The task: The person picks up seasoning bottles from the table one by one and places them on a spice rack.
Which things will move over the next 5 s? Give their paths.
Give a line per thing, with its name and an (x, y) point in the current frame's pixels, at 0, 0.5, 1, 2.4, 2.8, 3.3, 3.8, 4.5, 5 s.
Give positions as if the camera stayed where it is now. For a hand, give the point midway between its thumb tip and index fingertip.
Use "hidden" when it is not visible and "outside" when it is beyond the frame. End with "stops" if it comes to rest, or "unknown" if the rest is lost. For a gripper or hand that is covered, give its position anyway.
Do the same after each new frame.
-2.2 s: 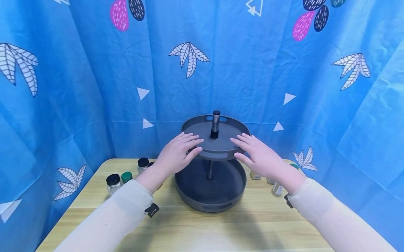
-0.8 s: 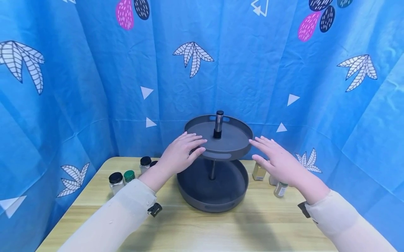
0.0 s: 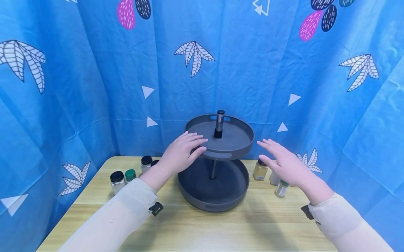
right hand: (256, 151) (256, 151) (255, 152) (256, 155) (256, 156) (255, 158) stops

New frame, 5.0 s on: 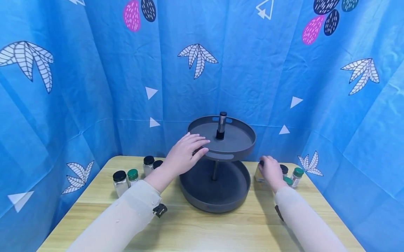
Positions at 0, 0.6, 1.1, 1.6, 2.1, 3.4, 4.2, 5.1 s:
square jar of yellow seasoning with black cap: (259, 173) (260, 174) (261, 176) (262, 172) (264, 166) (266, 148) (268, 135) (264, 125)
right hand: (258, 163) (258, 164) (258, 164) (262, 160) (263, 154) (264, 133) (267, 117) (263, 108)

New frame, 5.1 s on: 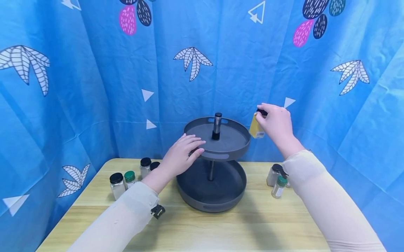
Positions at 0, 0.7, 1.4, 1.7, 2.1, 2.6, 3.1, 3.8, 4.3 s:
square jar of yellow seasoning with black cap: (257, 125) (248, 123) (240, 123) (238, 126) stops
right hand: (256, 108) (247, 106) (238, 108) (234, 110) (233, 114) stops

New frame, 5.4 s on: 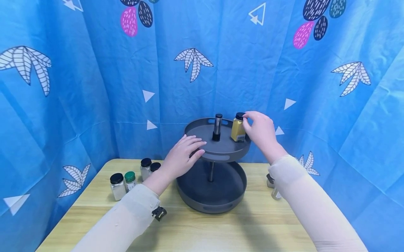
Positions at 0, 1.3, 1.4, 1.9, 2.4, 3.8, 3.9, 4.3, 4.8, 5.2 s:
right hand: (241, 117) (252, 132) (253, 134) (257, 140) (261, 148) (275, 169) (275, 170) (277, 173) (277, 179) (277, 181)

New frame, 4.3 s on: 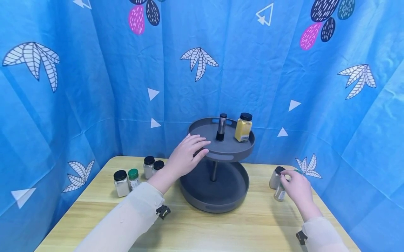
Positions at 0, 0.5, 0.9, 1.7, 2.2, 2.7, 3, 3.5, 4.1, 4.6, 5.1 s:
small clear spice bottle with green cap: (280, 192) (280, 192) (281, 191) (280, 192) (279, 192) (280, 192) (280, 191) (281, 187) (282, 180) (282, 174) (281, 169)
right hand: (280, 175) (280, 180) (280, 182) (280, 183) (279, 183) (279, 182) (280, 179) (280, 175) (282, 167) (283, 160) (282, 156)

